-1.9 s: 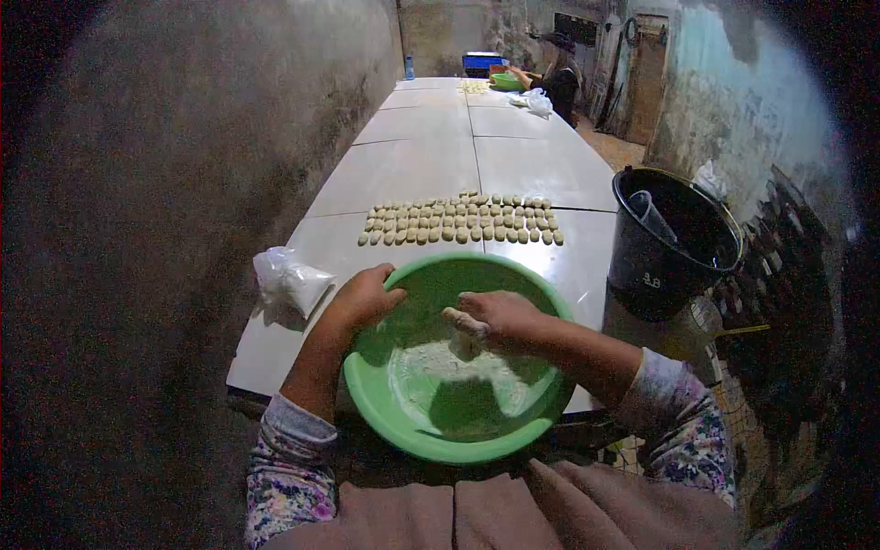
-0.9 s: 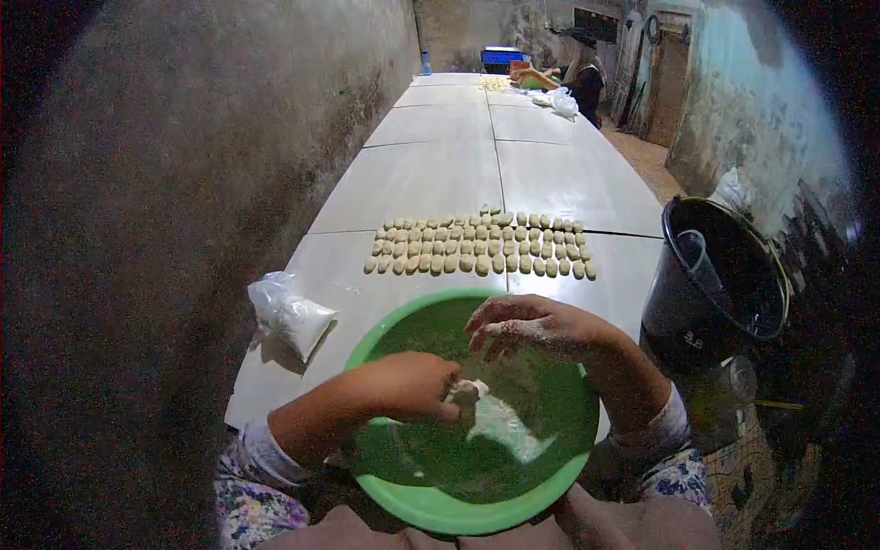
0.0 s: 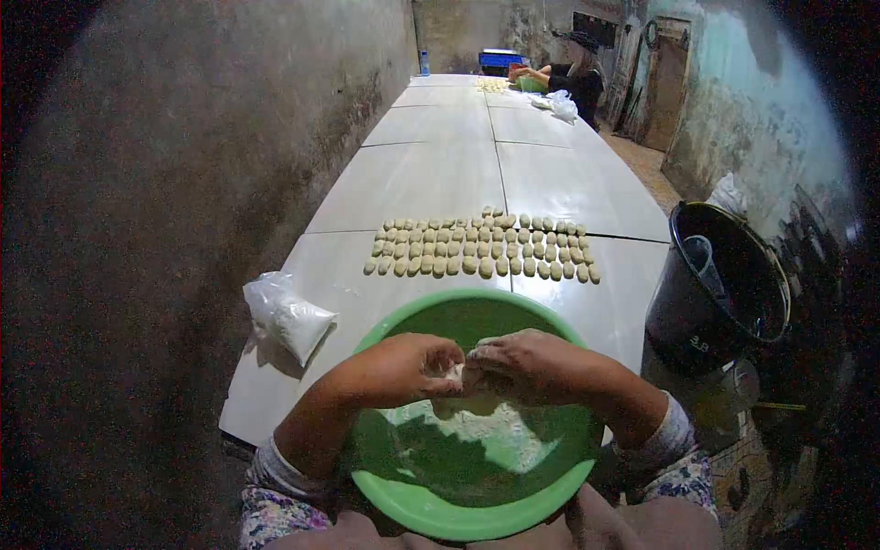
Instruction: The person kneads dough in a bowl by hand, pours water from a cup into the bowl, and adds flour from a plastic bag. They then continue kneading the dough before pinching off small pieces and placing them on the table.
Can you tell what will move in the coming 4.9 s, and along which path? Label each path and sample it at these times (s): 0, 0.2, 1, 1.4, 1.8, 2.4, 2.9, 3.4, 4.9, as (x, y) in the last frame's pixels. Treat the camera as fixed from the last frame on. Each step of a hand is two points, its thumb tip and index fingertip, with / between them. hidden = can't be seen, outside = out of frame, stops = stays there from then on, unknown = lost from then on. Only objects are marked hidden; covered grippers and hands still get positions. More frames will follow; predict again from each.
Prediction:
large lump of dough: (469, 385) (474, 398) (481, 391) (484, 388) (481, 403) (469, 417) (463, 421) (465, 406) (510, 432)
left hand: (463, 389)/(460, 367) (459, 399)/(469, 375) (463, 388)/(463, 372) (484, 419)/(482, 385) (475, 426)/(485, 402) (460, 434)/(473, 420) (460, 430)/(465, 423) (464, 423)/(481, 409) (477, 336)/(482, 333)
right hand: (489, 382)/(473, 370) (495, 390)/(476, 375) (493, 372)/(480, 361) (494, 390)/(479, 369) (500, 368)/(493, 365) (505, 401)/(482, 383) (562, 317)/(542, 329) (501, 407)/(491, 376) (522, 365)/(503, 353)

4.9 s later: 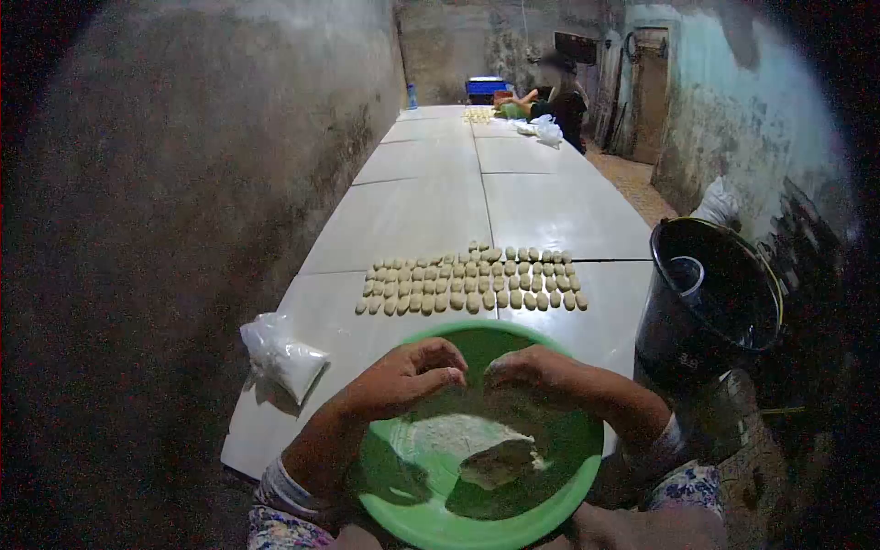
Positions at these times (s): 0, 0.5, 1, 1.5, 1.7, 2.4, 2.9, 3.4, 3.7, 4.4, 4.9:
small oval dough piece: hidden hidden (463, 381) (475, 386) (474, 395) (465, 378) (437, 359) hidden hidden hidden hidden
left hand: (456, 373)/(462, 369) (471, 368)/(474, 361) (471, 389)/(469, 386) (478, 396)/(482, 393) (476, 400)/(483, 395) (454, 383)/(460, 394) (421, 310)/(453, 353) (421, 317)/(424, 358) (428, 329)/(444, 334) (390, 439)/(465, 359) (359, 496)/(449, 383)
right hand: (504, 398)/(486, 387) (501, 369)/(488, 360) (504, 376)/(496, 354) (505, 384)/(488, 367) (490, 398)/(480, 391) (506, 400)/(486, 384) (523, 443)/(489, 440) (533, 448)/(493, 441) (514, 434)/(488, 420) (510, 491)/(457, 372) (419, 448)/(424, 354)

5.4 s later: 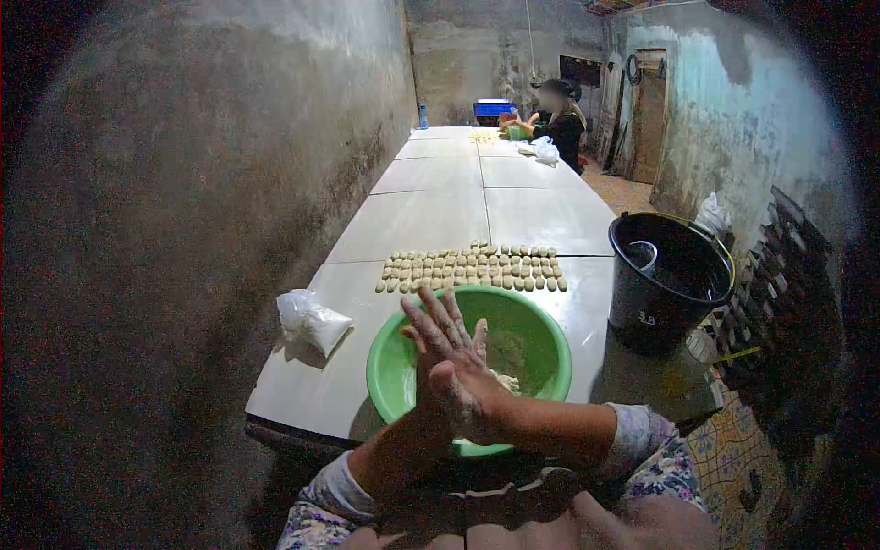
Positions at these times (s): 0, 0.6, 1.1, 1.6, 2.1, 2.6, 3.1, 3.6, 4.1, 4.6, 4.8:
small oval dough piece: hidden hidden hidden hidden (467, 273) (472, 281) (464, 284) (462, 296) (462, 298) (460, 307) (461, 299)
left hand: (383, 355)/(415, 287) (401, 319)/(439, 271) (378, 340)/(403, 283) (416, 334)/(475, 312) (435, 238)/(483, 258) (465, 281)/(469, 288) (456, 294)/(457, 296) (463, 301)/(463, 313) (467, 297)/(464, 317) (468, 307)/(470, 315) (464, 299)/(462, 320)
right hand: (433, 356)/(411, 303) (440, 341)/(422, 294) (415, 336)/(413, 282) (442, 291)/(443, 263) (483, 284)/(473, 273) (471, 289)/(468, 282) (471, 287)/(465, 279) (470, 306)/(464, 297) (472, 296)/(467, 290) (479, 312)/(466, 302) (468, 303)/(461, 294)

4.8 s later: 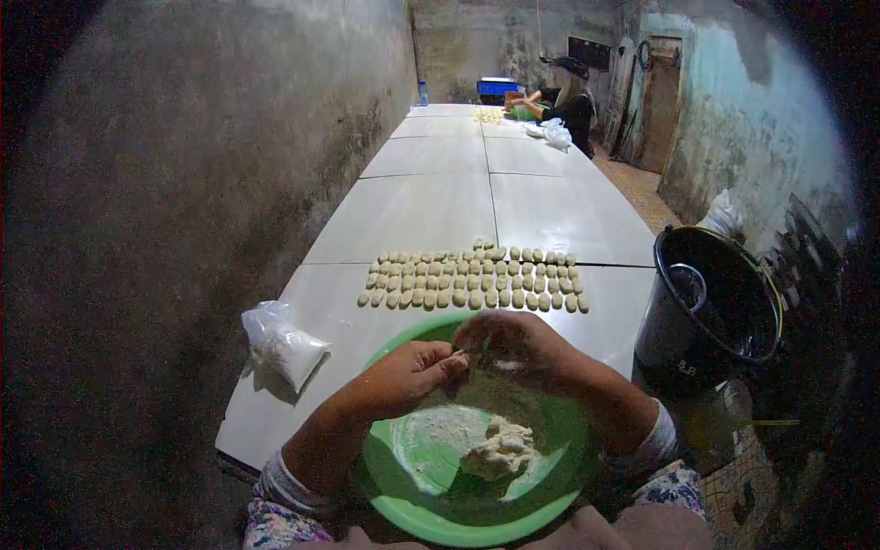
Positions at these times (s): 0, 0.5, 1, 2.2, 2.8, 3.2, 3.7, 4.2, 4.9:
green plastic bowl: (473, 429) (473, 429) (473, 429) (473, 429) (471, 427) (453, 421) (451, 421) (454, 421) hidden
small oval dough piece: (462, 355) (465, 341) (465, 345) (465, 352) (522, 243) (470, 235) (465, 244) stops
left hand: (466, 360)/(463, 382) (464, 353)/(458, 373) (461, 357)/(467, 370) (466, 360)/(460, 375) (398, 309)/(429, 325) (384, 301)/(409, 312) stops
right hand: (471, 362)/(462, 346) (478, 325)/(473, 325) (470, 342)/(463, 343) (470, 359)/(471, 350) (521, 234)/(523, 234) (474, 227)/(472, 221) (472, 244)/(464, 238) (485, 236)/(467, 232) (480, 250)/(476, 247)

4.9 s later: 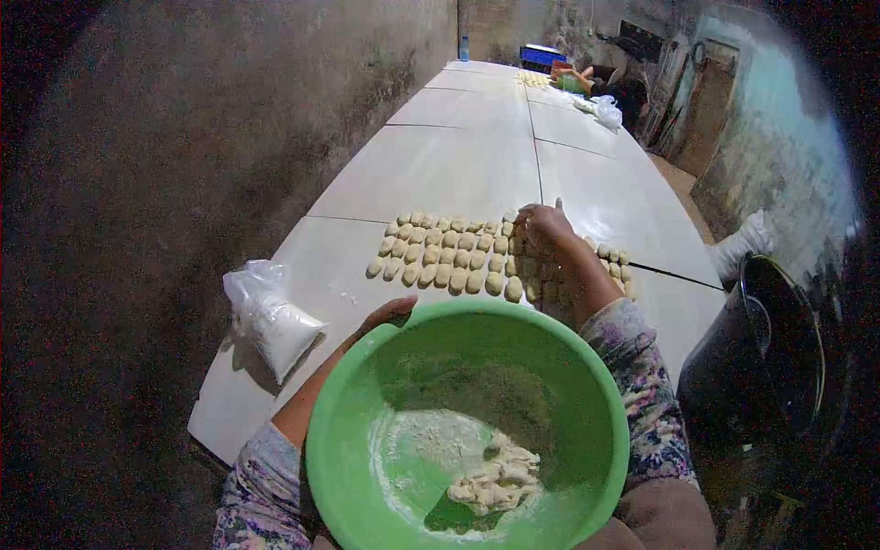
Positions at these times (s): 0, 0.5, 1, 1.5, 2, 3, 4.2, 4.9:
large lump of dough: (496, 477) (496, 477) (496, 477) (496, 477) (493, 485) (482, 522) (483, 534) (498, 519)
right hand: (520, 225)/(515, 221) (538, 216)/(535, 216) (562, 185)/(561, 185) (571, 485)/(556, 455) (517, 531)/(504, 511) outside outside (591, 498)/(585, 490)

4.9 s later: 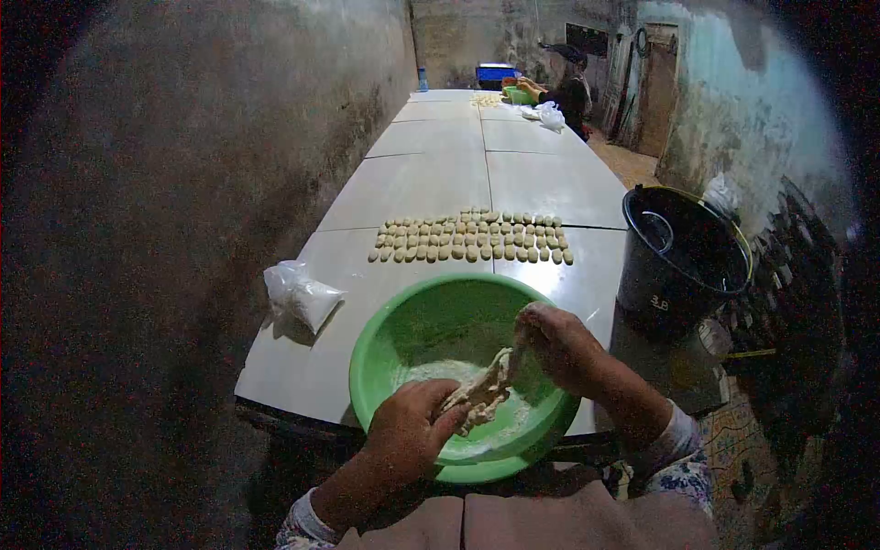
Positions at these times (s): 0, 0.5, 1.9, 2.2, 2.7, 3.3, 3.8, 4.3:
large lump of dough: (481, 390) (469, 382) (461, 358) (458, 353) (464, 329) (456, 314) stops
left hand: (467, 409)/(455, 387) (462, 373)/(455, 363) (438, 356)/(440, 344) (452, 343)/(464, 316) (454, 336)/(474, 326) (454, 328)/(469, 309) (459, 306)/(461, 302) (447, 300)/(460, 294)
right hand: (529, 334)/(521, 327) (480, 380)/(483, 367) (494, 370)/(481, 364) (483, 337)/(481, 335) (480, 321)/(468, 315) (473, 301)/(459, 298) (476, 302)/(459, 282) (467, 290)/(453, 270)

